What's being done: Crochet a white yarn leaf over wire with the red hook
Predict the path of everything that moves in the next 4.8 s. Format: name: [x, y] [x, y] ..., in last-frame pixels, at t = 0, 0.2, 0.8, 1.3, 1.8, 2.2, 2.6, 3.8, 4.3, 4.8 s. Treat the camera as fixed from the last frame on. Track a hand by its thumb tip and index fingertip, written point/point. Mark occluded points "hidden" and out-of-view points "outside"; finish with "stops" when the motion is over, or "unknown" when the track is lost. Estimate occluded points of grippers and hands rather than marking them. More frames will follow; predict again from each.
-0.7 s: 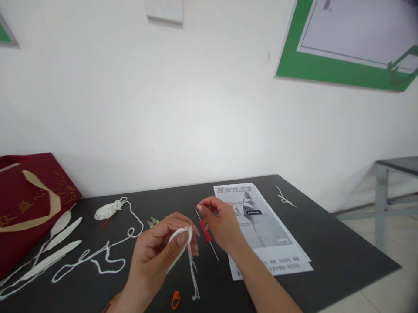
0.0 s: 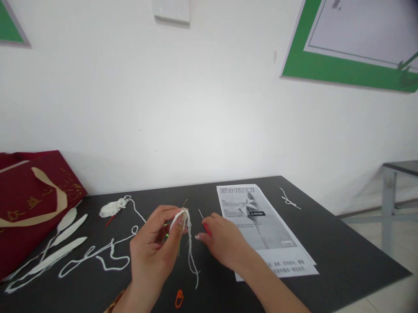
white crocheted leaf with wire and yarn tail: [178, 218] [179, 218] [176, 217] [179, 218] [179, 220] [179, 227] [175, 234] [187, 229] [177, 218] [178, 222]
red crochet hook: [207, 229] [205, 225] [204, 273] [195, 275] [207, 257] [235, 247] [271, 238] [244, 244] outside [293, 308]
left hand: [185, 218]/[188, 214] [184, 219]/[187, 215] [181, 217]/[184, 214] [183, 221]/[185, 218] [187, 219]/[188, 218] [183, 215]/[184, 213] [178, 214]/[180, 215] [192, 229]/[198, 226] [182, 219]/[185, 214] [183, 221]/[188, 218]
right hand: [199, 241]/[203, 231] [205, 232]/[206, 220] [199, 243]/[199, 254] [186, 250]/[184, 260] [201, 232]/[198, 243] [233, 218]/[229, 225] [266, 211]/[262, 216] [200, 241]/[206, 250] outside [248, 285]/[257, 309]

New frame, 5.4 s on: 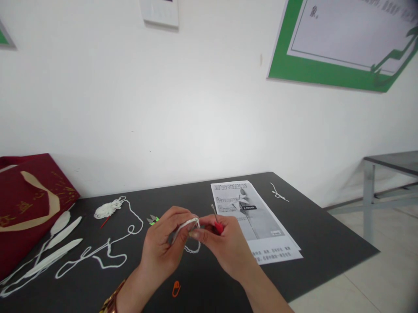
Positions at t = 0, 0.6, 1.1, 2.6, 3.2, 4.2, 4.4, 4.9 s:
white crocheted leaf with wire and yarn tail: [185, 226] [188, 227] [185, 225] [167, 203] [190, 216] [201, 208] [192, 197] [179, 193]
red crochet hook: [219, 226] [223, 229] [212, 211] [200, 226] [207, 199] [211, 198] [207, 201] [201, 213]
left hand: [190, 225]/[198, 222] [199, 218]/[199, 229] [198, 217]/[195, 230] [171, 197]/[172, 202] [198, 211]/[198, 218] [207, 217]/[207, 227] [196, 210]/[196, 219] [186, 203]/[186, 211]
right hand: [192, 228]/[190, 231] [198, 241]/[200, 215] [189, 215]/[189, 217] [182, 228]/[184, 236] [190, 196]/[187, 202] [200, 193]/[201, 205] [193, 200]/[192, 204] [185, 210]/[190, 229]

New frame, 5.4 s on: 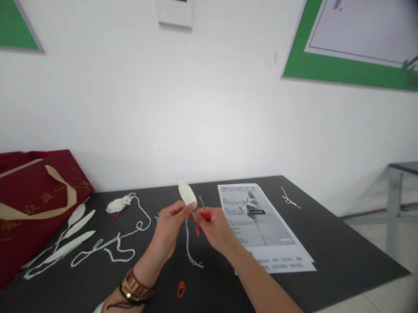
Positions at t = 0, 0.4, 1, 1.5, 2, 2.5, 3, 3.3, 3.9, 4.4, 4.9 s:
white crocheted leaf with wire and yarn tail: [187, 195] [177, 206] [190, 225] [178, 223] [186, 216] [187, 213] [186, 205] [182, 210] [186, 218] [189, 229] [192, 229]
left hand: [195, 205]/[196, 213] [190, 203]/[190, 191] [198, 227]/[200, 231] [190, 205]/[191, 215] [194, 213]/[192, 218] [193, 206]/[194, 211] [194, 203]/[196, 214] [191, 206]/[190, 207] [196, 216]/[195, 228] [198, 226]/[198, 238] [194, 232]/[195, 239]
right hand: [191, 214]/[196, 231] [192, 219]/[191, 225] [199, 226]/[203, 229] [208, 217]/[210, 210] [212, 211]/[210, 209] [191, 223]/[190, 226] [189, 216]/[189, 227] [194, 217]/[192, 220] [196, 221]/[196, 224] [205, 224]/[207, 226] [202, 223]/[200, 227]

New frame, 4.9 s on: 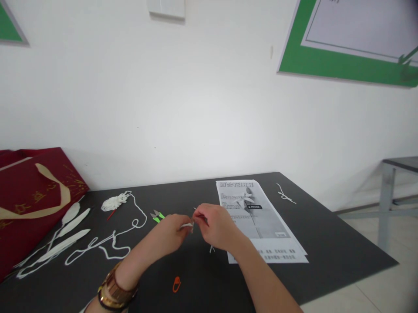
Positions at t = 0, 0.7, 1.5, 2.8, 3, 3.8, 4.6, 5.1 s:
white crocheted leaf with wire and yarn tail: [187, 225] [179, 212] [180, 210] [185, 216] [184, 217] [179, 213] [182, 213] [184, 214]
left hand: [189, 228]/[190, 235] [185, 205]/[188, 211] [186, 204]/[188, 212] [195, 209]/[193, 222] [196, 210]/[193, 223] [188, 203]/[189, 209] [190, 206]/[186, 216] [192, 208]/[188, 219]
right hand: [198, 219]/[196, 224] [190, 217]/[190, 222] [187, 219]/[186, 230] [199, 209]/[198, 215] [204, 201]/[204, 208] [182, 219]/[184, 209] [189, 214]/[192, 218] [187, 217]/[191, 222]

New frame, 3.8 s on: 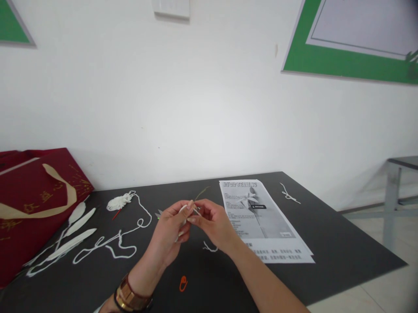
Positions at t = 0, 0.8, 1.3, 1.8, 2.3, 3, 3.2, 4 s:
white crocheted leaf with wire and yarn tail: [185, 213] [189, 212] [190, 213] [197, 238] [192, 228] [186, 210] [183, 207] [190, 218]
left hand: [194, 203]/[195, 209] [196, 205]/[192, 215] [198, 208]/[194, 219] [209, 236]/[204, 239] [196, 225]/[194, 230] [192, 209]/[193, 211] [190, 205]/[191, 209] [196, 213]/[194, 226]
right hand: [188, 218]/[190, 209] [195, 214]/[198, 218] [194, 216]/[197, 222] [202, 231]/[202, 232] [195, 220]/[194, 221] [194, 218]/[190, 227] [194, 219]/[190, 226] [195, 220]/[198, 223]

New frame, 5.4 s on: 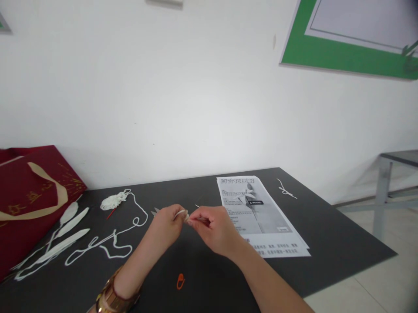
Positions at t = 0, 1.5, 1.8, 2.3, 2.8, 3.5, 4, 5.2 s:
white crocheted leaf with wire and yarn tail: [182, 213] [188, 229] [185, 223] [176, 210] [185, 227] [182, 219] [177, 212] [175, 229]
left hand: [187, 212]/[185, 222] [184, 228]/[189, 238] [184, 221]/[187, 231] [181, 205]/[181, 217] [191, 227]/[190, 239] [181, 216]/[185, 225] [186, 205]/[182, 217] [197, 216]/[193, 223]
right hand: [189, 221]/[188, 226] [194, 217]/[196, 222] [193, 217]/[193, 223] [192, 222]/[192, 228] [193, 221]/[197, 223] [192, 223]/[193, 228] [191, 226]/[189, 231] [193, 207]/[191, 215]

